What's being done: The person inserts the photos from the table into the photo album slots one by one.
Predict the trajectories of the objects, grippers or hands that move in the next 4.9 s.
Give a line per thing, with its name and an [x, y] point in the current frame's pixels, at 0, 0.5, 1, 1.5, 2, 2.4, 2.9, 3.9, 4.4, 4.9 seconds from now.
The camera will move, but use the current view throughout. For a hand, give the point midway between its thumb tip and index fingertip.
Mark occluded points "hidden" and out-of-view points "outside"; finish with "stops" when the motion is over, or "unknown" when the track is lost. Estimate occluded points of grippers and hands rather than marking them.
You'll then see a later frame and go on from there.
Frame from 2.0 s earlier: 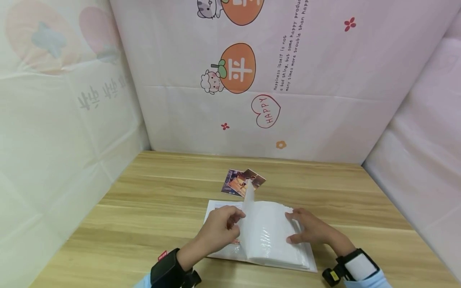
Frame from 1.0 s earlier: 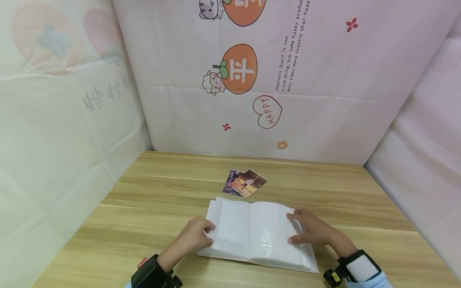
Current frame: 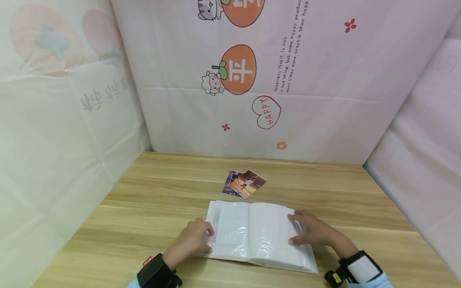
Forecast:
orange-toned photo: [248, 183] [248, 183] [248, 183] [248, 183] [248, 183] [248, 183] [245, 183] [245, 181] [243, 174] [242, 180]
right hand: [294, 228] [293, 227] [284, 198] [273, 183] [266, 181] [260, 181] [260, 187] [264, 180] [263, 170] [261, 174]

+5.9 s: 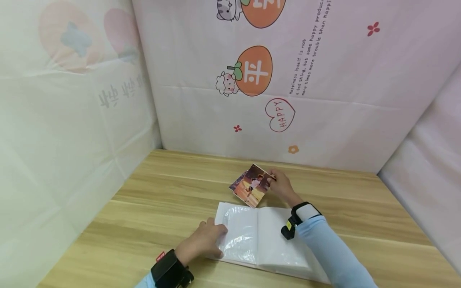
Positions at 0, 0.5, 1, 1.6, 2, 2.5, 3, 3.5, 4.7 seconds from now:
orange-toned photo: [252, 186] [249, 188] [247, 191] [245, 195] [243, 199] [242, 206] [242, 210] [241, 214] [239, 225]
right hand: [272, 179] [267, 178] [262, 180] [259, 181] [256, 185] [253, 190] [252, 194] [251, 197] [250, 207]

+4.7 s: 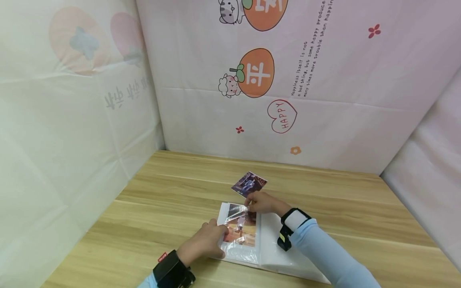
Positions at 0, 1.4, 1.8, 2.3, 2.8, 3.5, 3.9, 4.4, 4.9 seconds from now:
left hand: [229, 246] [229, 246] [230, 246] [229, 245] [229, 246] [231, 245] [234, 227] [240, 199] [241, 192]
right hand: [252, 208] [254, 205] [266, 206] [293, 227] [302, 238] stops

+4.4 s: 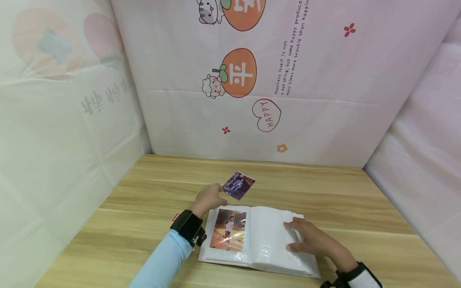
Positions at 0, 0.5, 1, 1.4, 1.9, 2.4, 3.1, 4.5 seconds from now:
purple-toned photo: [238, 186] [238, 186] [238, 186] [240, 185] [239, 186] [236, 188] [236, 187] [256, 195]
left hand: [228, 199] [229, 192] [232, 189] [234, 191] [232, 194] [230, 195] [224, 189] [249, 207]

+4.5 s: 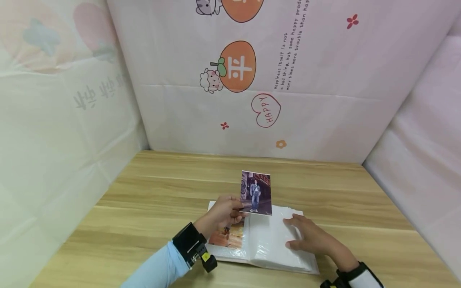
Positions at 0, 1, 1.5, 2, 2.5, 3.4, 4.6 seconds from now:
purple-toned photo: [256, 193] [263, 205] [269, 210] [269, 211] [270, 212] [285, 194] [272, 181]
left hand: [248, 205] [252, 215] [257, 220] [257, 222] [258, 223] [263, 260] [266, 259]
right hand: [290, 233] [297, 208] [291, 192] [288, 198] [289, 198] [307, 186] [292, 172]

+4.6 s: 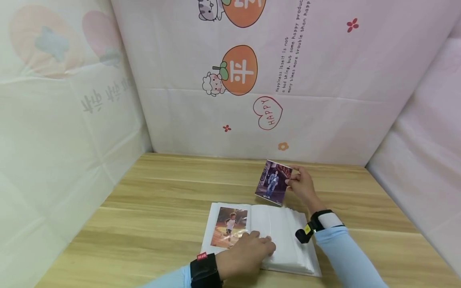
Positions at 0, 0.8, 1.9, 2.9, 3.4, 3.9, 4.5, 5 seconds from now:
purple-toned photo: [274, 182] [268, 185] [273, 190] [273, 199] [273, 205] [272, 211] [273, 216] [273, 222]
right hand: [293, 174] [288, 179] [291, 179] [288, 188] [286, 195] [285, 197] [284, 200] [284, 204]

